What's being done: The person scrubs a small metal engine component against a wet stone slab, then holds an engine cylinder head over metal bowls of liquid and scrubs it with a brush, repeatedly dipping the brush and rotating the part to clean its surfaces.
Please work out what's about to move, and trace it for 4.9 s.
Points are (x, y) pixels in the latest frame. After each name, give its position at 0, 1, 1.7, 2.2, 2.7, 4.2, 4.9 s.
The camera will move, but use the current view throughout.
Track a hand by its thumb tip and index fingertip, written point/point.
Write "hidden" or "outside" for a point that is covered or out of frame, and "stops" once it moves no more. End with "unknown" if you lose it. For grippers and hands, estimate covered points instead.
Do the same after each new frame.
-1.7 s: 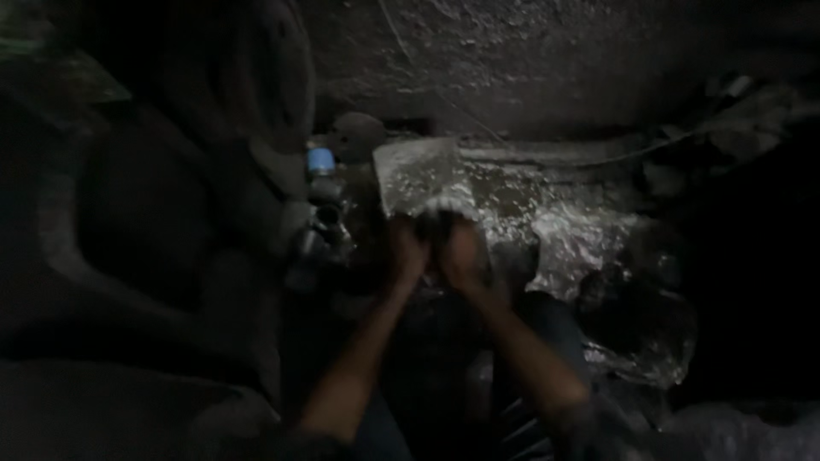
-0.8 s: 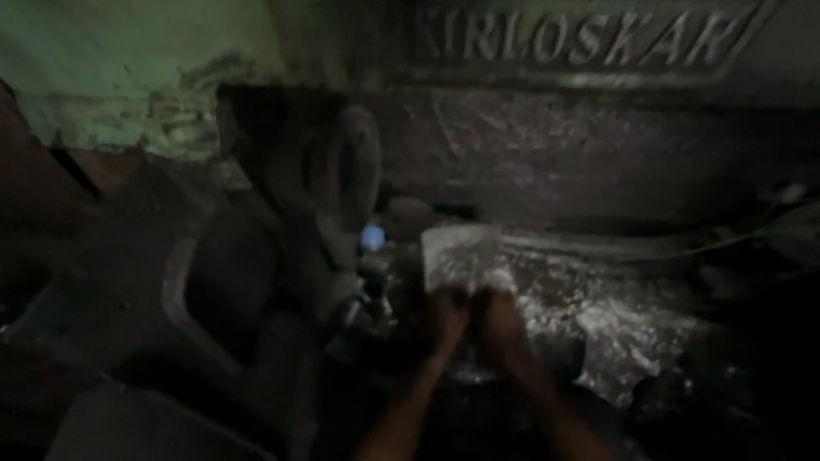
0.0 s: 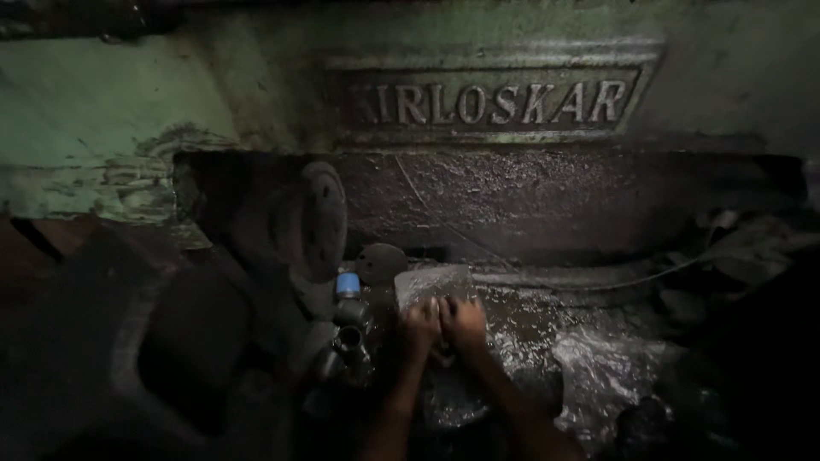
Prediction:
finned metal engine cylinder head: (442, 328) (437, 325) (448, 376) (449, 378) (451, 383) (455, 386) (445, 339)
left hand: (438, 298)/(431, 297) (433, 294)/(424, 300) (437, 345)/(433, 341) (442, 346)/(438, 343) (438, 349)/(429, 337) (445, 351)/(439, 354) (438, 309)/(430, 317)
right hand: (437, 301)/(444, 304) (436, 299)/(445, 292) (445, 339)/(454, 324) (447, 340)/(449, 330) (456, 368)/(463, 361) (456, 359)/(461, 354) (444, 318)/(449, 316)

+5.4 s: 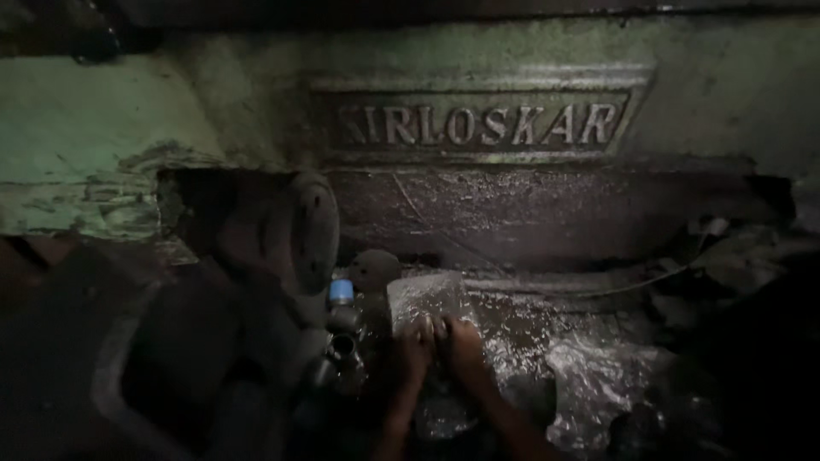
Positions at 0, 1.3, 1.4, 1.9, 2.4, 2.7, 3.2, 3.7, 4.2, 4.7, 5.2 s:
finned metal engine cylinder head: (439, 346) (447, 405) (446, 388) (446, 388) (443, 386) (440, 376) (442, 369) (441, 387) (445, 400) (443, 392) (443, 371)
left hand: (432, 314)/(425, 323) (440, 372)/(438, 370) (435, 350)/(433, 349) (439, 349)/(437, 353) (431, 357)/(412, 339) (432, 351)/(422, 338) (432, 342)/(429, 329) (433, 354)/(425, 341) (433, 359)/(422, 344) (432, 351)/(425, 350) (433, 340)/(432, 345)
right hand: (435, 326)/(440, 315) (449, 379)/(457, 366) (446, 362)/(459, 360) (448, 368)/(453, 359) (437, 350)/(443, 345) (442, 359)/(448, 349) (436, 351)/(441, 344) (438, 355)/(445, 351) (441, 359)/(446, 347) (436, 358)/(445, 352) (439, 352)/(446, 346)

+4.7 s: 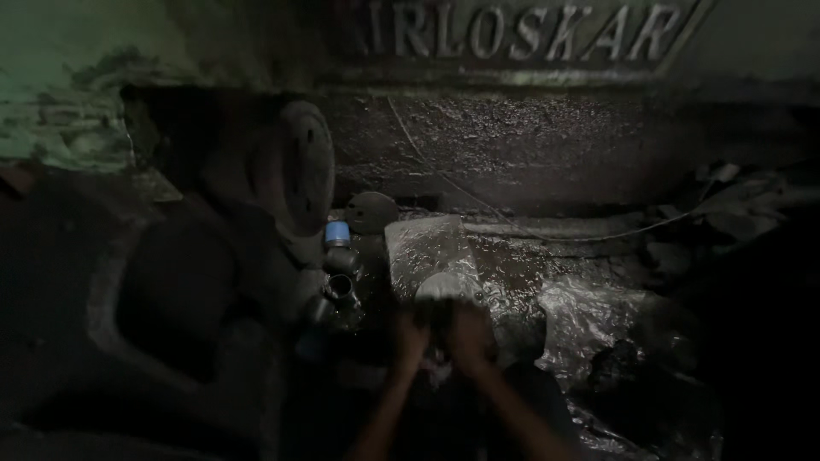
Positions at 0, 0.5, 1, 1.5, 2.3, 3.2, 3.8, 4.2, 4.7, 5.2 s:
finned metal engine cylinder head: (439, 332) (440, 312) (440, 315) (442, 322) (433, 271) (442, 324) (440, 293) (442, 336) (449, 349) (382, 295)
left hand: (429, 294)/(423, 292) (431, 283)/(430, 288) (435, 286)/(430, 292) (436, 293)/(433, 293) (429, 241)/(414, 255) (435, 290)/(432, 295) (433, 257)/(430, 257) (440, 300)/(432, 302) (467, 371)/(475, 311) (365, 271)/(394, 259)
right hand: (434, 300)/(442, 294) (437, 295)/(444, 288) (437, 291)/(443, 280) (440, 302)/(445, 299) (430, 262)/(438, 246) (440, 298)/(450, 299) (437, 269)/(442, 261) (449, 314)/(454, 303) (498, 291)/(493, 285) (473, 318)/(459, 288)

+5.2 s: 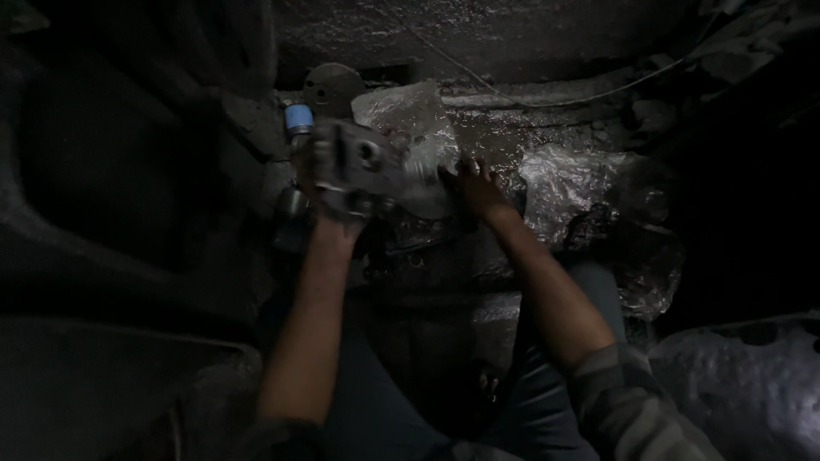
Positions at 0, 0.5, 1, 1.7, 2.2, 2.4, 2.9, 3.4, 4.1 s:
finned metal engine cylinder head: (355, 169) (310, 167) (302, 166) (308, 167) (316, 165) stops
left hand: (332, 142)/(364, 128) (281, 163)/(314, 137) (282, 155)/(311, 132) (288, 147)/(316, 128) (300, 146)/(325, 126) (297, 153)/(321, 123) (309, 148)/(332, 125) (297, 155)/(327, 128) (299, 155)/(329, 134)
right hand: (454, 195)/(438, 165) (447, 180)/(437, 166) (433, 195)/(418, 167) (446, 200)/(435, 170) (461, 210)/(448, 171) (449, 211)/(452, 182) (472, 214)/(447, 189) (492, 195)/(454, 170) (478, 200)/(448, 164)

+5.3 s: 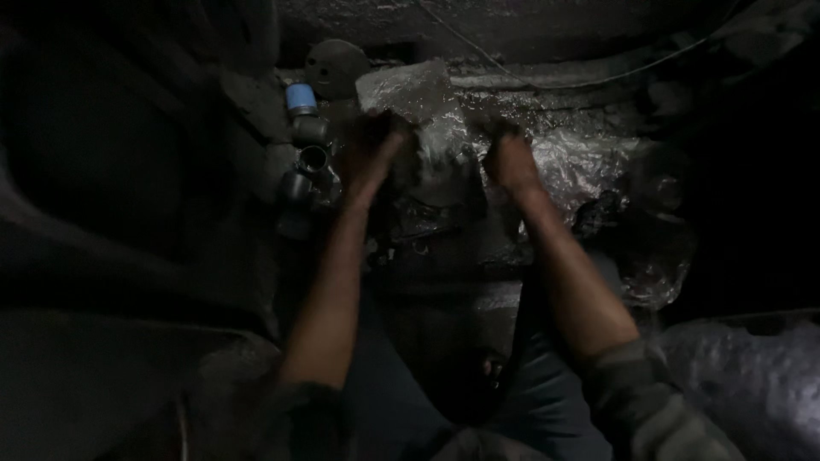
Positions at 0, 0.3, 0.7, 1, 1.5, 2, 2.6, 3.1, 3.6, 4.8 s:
finned metal engine cylinder head: (388, 154) (397, 153) (378, 152) (387, 155) (429, 168) (439, 177) (441, 145) (424, 130) (419, 131) (439, 196)
left hand: (394, 128)/(388, 121) (413, 135)/(381, 110) (386, 131)/(361, 111) (400, 136)/(362, 108) (461, 185)/(430, 118) (444, 154)/(441, 127) (436, 130)/(428, 126) (424, 123)/(418, 117) (420, 115)/(412, 118) (437, 181)/(430, 189)
right hand: (487, 153)/(483, 125) (455, 193)/(432, 171) (441, 225)/(432, 216) (462, 171)/(451, 162) (508, 152)/(495, 137) (450, 149)/(454, 129) (440, 118)/(439, 106) (434, 109)/(428, 105) (425, 120)/(423, 123) (442, 175)/(441, 167)

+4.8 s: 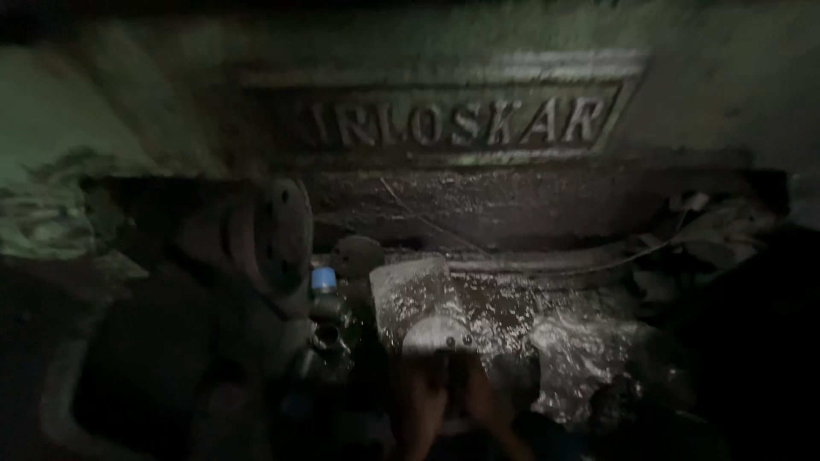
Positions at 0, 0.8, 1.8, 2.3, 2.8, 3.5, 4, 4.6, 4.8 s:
finned metal engine cylinder head: (443, 380) (429, 372) (432, 386) (433, 380) (432, 378) (421, 307) (423, 307) (429, 351) (435, 370)
left hand: (440, 365)/(434, 372) (414, 354)/(406, 345) (423, 370)/(417, 362) (428, 372)/(402, 349) (430, 368)/(425, 364) (414, 296)/(410, 293) (420, 300)/(412, 295) (425, 336)/(419, 341) (426, 354)/(421, 359)
right hand: (446, 358)/(445, 349) (435, 353)/(431, 343) (431, 353)/(436, 342) (441, 366)/(448, 344) (439, 368)/(443, 349) (427, 290)/(422, 286) (428, 290)/(426, 287) (435, 335)/(433, 325) (432, 350)/(436, 333)

